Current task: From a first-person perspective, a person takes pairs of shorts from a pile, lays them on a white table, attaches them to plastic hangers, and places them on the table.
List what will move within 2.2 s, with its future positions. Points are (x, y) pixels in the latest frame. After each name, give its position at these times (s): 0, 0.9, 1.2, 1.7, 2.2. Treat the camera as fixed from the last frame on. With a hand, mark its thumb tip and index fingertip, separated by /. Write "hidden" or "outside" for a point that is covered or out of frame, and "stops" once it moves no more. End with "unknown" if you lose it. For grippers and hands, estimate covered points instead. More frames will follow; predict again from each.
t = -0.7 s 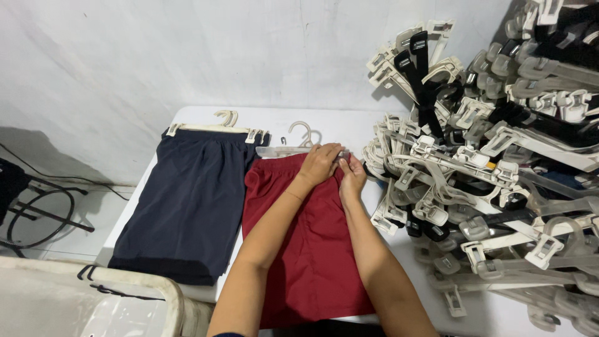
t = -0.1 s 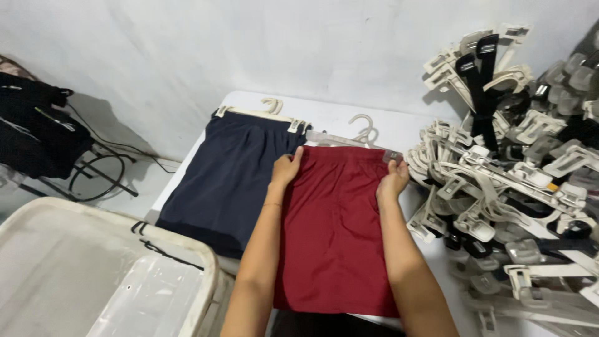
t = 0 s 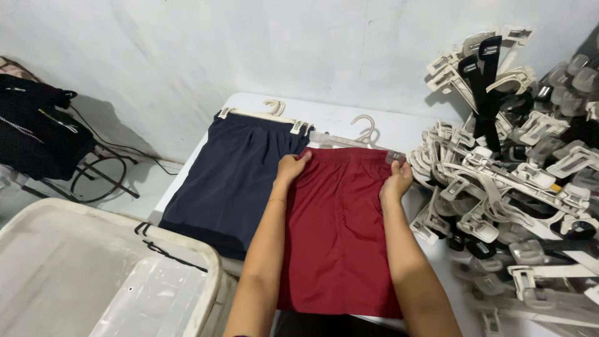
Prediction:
translucent plastic clip hanger: (357, 143) (347, 147) (342, 147) (339, 149) (336, 154)
left hand: (310, 155)/(303, 163) (304, 151)/(300, 143) (305, 156)/(297, 142) (303, 158)/(298, 146) (301, 162)/(294, 149)
right hand: (397, 160)/(406, 157) (393, 161)/(400, 157) (382, 165)/(397, 153) (387, 162)/(394, 156) (376, 166)/(383, 154)

